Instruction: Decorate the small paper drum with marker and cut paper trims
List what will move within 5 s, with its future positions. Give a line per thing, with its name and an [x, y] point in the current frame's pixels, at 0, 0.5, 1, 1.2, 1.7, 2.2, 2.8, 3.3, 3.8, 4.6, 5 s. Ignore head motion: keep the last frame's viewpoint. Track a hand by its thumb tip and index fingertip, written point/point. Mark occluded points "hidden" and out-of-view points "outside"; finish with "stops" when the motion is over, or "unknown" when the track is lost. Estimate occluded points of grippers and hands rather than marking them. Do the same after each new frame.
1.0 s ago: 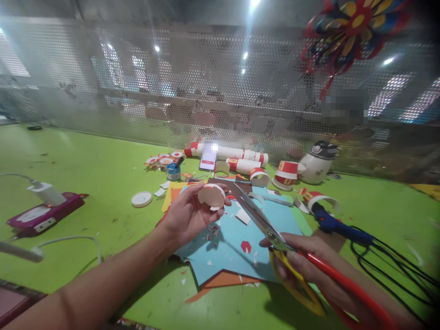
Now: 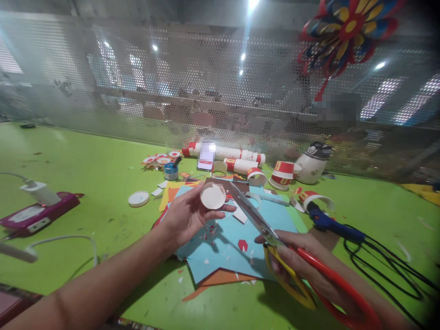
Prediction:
small paper drum (cut paper cup base): [213, 196] [213, 200] [211, 204] [210, 205] stops
large scissors with red and yellow handles: [271, 237] [282, 238] [272, 233] stops
left hand: [205, 184]/[223, 188] [207, 185]/[224, 193] [207, 184]/[219, 196] stops
right hand: [277, 245]/[279, 275] [264, 237]/[262, 226] [266, 240]/[262, 221] [268, 243]/[265, 224] [270, 242]/[266, 220] [272, 240]/[265, 221] [271, 239]/[265, 221] [272, 237]/[266, 221] [276, 235]/[268, 221] stops

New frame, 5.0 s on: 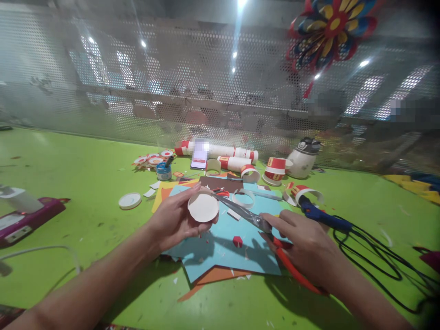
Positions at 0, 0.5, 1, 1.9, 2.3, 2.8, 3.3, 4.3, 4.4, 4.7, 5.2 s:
small paper drum (cut paper cup base): [203, 206] [210, 204] [219, 208] [212, 199] [207, 189] [196, 193] [185, 196] [212, 191] [218, 189] [227, 207] [232, 211]
large scissors with red and yellow handles: [265, 226] [272, 210] [275, 202] [279, 204] [284, 211] [285, 219] [287, 228] [293, 225] stops
left hand: [202, 186]/[212, 195] [208, 199]/[220, 193] [220, 222]/[230, 196] [208, 190]/[219, 184] [202, 181]/[210, 182] unknown
right hand: [270, 230]/[261, 219] [283, 219]/[272, 207] [286, 217]/[276, 202] [276, 214]/[280, 203] [285, 220]/[289, 214] unknown

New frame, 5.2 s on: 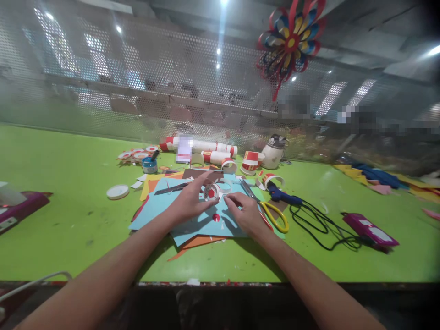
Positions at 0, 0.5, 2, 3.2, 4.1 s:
left hand: [215, 200]/[214, 171] [218, 198]/[220, 176] [219, 199]/[223, 185] [216, 198]/[223, 185] [209, 197]/[212, 184]
right hand: [226, 198]/[223, 201] [218, 189]/[218, 200] stops

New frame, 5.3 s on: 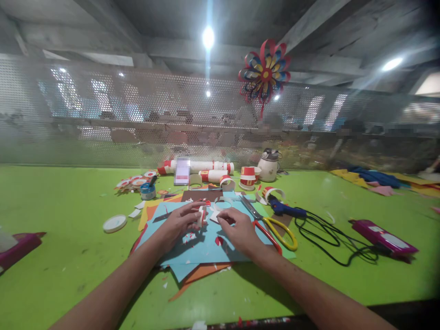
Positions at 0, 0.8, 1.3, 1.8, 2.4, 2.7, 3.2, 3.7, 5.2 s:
small paper drum (cut paper cup base): [201, 216] [204, 213] [197, 213] [197, 213] [193, 209] [191, 207] [186, 198] hidden [199, 219]
left hand: [205, 215]/[207, 205] [201, 211]/[206, 202] [192, 203]/[204, 206] [191, 203]/[204, 204] [190, 201]/[195, 203] [189, 199]/[193, 203] [184, 192]/[188, 196] unknown
right hand: [220, 218]/[217, 222] [220, 209]/[220, 218] [224, 206]/[219, 206] [233, 197]/[230, 190] [233, 196]/[233, 203] [240, 188]/[242, 195] [232, 196]/[233, 192] [233, 195]/[234, 201] [230, 201]/[228, 208]

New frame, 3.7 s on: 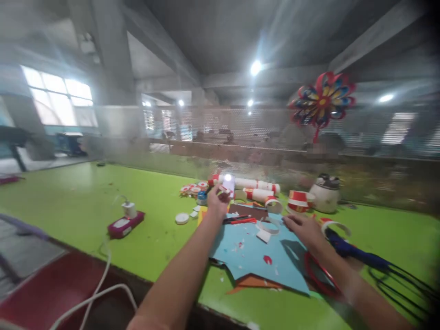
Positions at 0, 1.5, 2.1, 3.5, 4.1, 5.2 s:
small paper drum (cut paper cup base): hidden [251, 231] [248, 233] [248, 233] [249, 234] [235, 216]
right hand: [281, 217]/[281, 224] [278, 223]/[275, 229] [278, 226]/[275, 232] [276, 229]/[274, 232] [274, 227]/[274, 232] [274, 231]/[267, 223]

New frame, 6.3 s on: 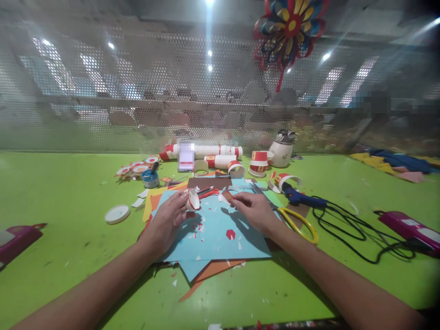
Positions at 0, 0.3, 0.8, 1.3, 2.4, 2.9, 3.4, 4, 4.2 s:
small paper drum (cut paper cup base): [193, 199] [194, 198] [198, 206] [207, 219] [193, 202] [198, 209] [197, 205] [199, 207] [201, 208]
small white and red paper piece: [228, 196] [227, 201] [224, 211] [224, 211] [221, 216] [217, 215] [218, 215] [225, 215] [225, 215]
left hand: [189, 193]/[195, 197] [190, 194]/[196, 198] [203, 206]/[203, 196] [212, 229]/[212, 212] [195, 201]/[196, 193] [195, 208]/[204, 200] [199, 205]/[201, 198] [202, 208]/[203, 192] [204, 209]/[204, 195]
right hand: [232, 199]/[228, 203] [232, 205]/[228, 208] [234, 202]/[233, 206] [219, 201]/[222, 199] [222, 201]/[220, 207] [221, 210]/[222, 216] [217, 212]/[218, 220] [242, 192]/[246, 201] [242, 194]/[248, 203]

